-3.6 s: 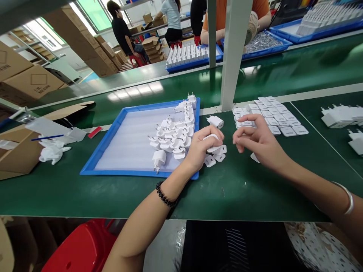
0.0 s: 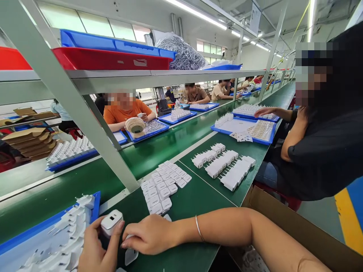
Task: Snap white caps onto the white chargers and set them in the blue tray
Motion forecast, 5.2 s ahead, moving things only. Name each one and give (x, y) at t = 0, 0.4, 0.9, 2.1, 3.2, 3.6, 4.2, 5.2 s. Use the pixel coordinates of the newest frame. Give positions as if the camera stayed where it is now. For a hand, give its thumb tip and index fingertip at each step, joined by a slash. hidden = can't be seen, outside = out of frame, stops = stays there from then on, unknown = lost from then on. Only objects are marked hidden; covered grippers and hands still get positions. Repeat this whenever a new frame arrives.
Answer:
white charger: (111, 224) (114, 227) (117, 230) (105, 243) (108, 247) (116, 259) (117, 252) (116, 249)
white square cap: (129, 239) (135, 219) (137, 209) (139, 215) (141, 219) (143, 219) (140, 218) (134, 231)
left hand: (124, 222)/(110, 220) (126, 221)/(118, 217) (126, 218)/(127, 215) (109, 221)/(120, 219) (111, 230)/(129, 222) (127, 244)/(137, 234) (134, 247)/(135, 230) (140, 244)/(131, 231)
right hand: (121, 247)/(125, 243) (127, 229)/(125, 222) (132, 213)/(129, 214) (133, 224)/(133, 213) (135, 227)/(138, 218) (135, 228)/(145, 218) (134, 224)/(137, 212) (129, 235)/(130, 226)

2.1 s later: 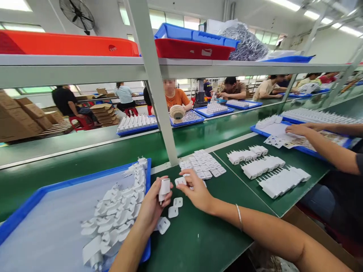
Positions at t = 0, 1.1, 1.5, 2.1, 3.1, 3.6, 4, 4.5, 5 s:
white charger: (164, 190) (169, 192) (174, 201) (176, 197) (175, 195) (173, 193) (172, 192) stops
white square cap: (181, 181) (184, 184) (185, 186) (185, 183) (181, 190) (175, 184) stops
left hand: (164, 177)/(168, 179) (166, 183)/(174, 184) (178, 197)/(179, 194) (184, 200)/(179, 191) (186, 201)/(178, 190) unknown
right hand: (177, 186)/(177, 178) (181, 188)/(181, 183) (181, 189)/(184, 186) (182, 185)/(182, 178) (179, 191)/(177, 186) (175, 186)/(170, 180) stops

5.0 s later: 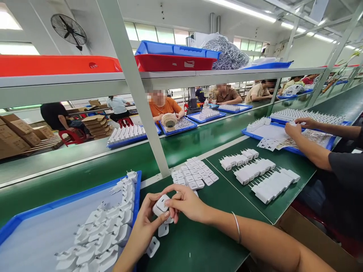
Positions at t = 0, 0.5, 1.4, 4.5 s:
left hand: (171, 207)/(164, 202) (170, 207)/(164, 203) (173, 214)/(165, 207) (169, 201)/(163, 191)

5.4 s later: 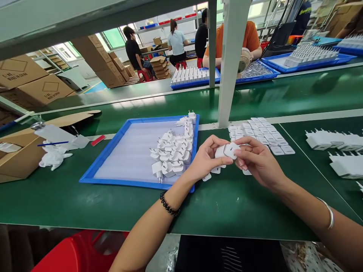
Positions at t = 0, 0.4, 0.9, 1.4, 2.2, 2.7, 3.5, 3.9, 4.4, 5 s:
white charger: (223, 153) (223, 150) (221, 145) (223, 150) (222, 152) (223, 154) (223, 153) (223, 154) (220, 151) (218, 159)
white square cap: (231, 150) (230, 149) (237, 144) (234, 148) (231, 150) (233, 153) (232, 153) (232, 153) (223, 145) (219, 158)
left hand: (236, 162)/(224, 147) (236, 157)/(224, 146) (230, 152)/(218, 142) (234, 159)/(222, 145) (235, 162)/(224, 147) (235, 167)/(224, 150) (235, 167)/(226, 149) (235, 166)/(225, 149) (222, 141)/(227, 141) (232, 169)/(226, 164)
right hand: (234, 151)/(235, 147) (235, 154)/(239, 158) (238, 145)/(240, 153) (235, 147)/(236, 153) (233, 151)/(232, 146) (233, 153)/(238, 148) (231, 156)/(240, 152) (231, 154)/(240, 152) (239, 146)/(236, 145) (237, 159)/(234, 164)

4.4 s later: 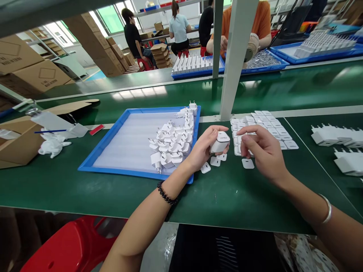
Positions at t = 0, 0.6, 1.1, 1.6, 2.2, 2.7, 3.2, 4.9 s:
white charger: (221, 143) (218, 151) (222, 154) (219, 158) (221, 148) (220, 149) (212, 134) hidden
white square cap: (223, 137) (219, 150) (223, 155) (219, 158) (223, 145) (223, 146) (215, 131) hidden
left hand: (223, 132)/(228, 133) (231, 162)/(226, 157) (232, 147)/(229, 155) (231, 160)/(227, 165) (223, 147)/(229, 148) (224, 150)/(227, 149) (217, 139)/(214, 128) (314, 175)/(325, 168)
right hand: (240, 138)/(237, 138) (238, 151)/(234, 157) (230, 160)/(225, 147) (220, 161)/(218, 143) (224, 154)/(223, 141) (225, 154)/(222, 141) (223, 155)/(223, 137) (214, 152)/(214, 141)

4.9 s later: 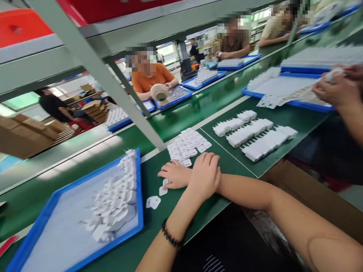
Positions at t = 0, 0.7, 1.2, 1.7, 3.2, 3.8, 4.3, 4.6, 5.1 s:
bunch of white chargers: (255, 152) (260, 147) (256, 159) (206, 146) (152, 164) stops
white charger: hidden hidden hidden hidden (160, 175) (149, 174) (143, 178) (148, 183) (148, 180)
white square cap: hidden hidden hidden hidden (167, 185) (158, 173) (161, 167) (162, 169) (161, 165)
left hand: (216, 168)/(220, 160) (248, 158)/(265, 146) (248, 167)/(260, 154) (204, 169)/(210, 134) (158, 185)/(160, 171) (149, 174)/(153, 168) (144, 180)/(148, 174) (153, 182)/(152, 177) (155, 178)/(150, 175)
right hand: (162, 188)/(159, 178) (156, 188)/(149, 178) (159, 191)/(150, 182) unknown

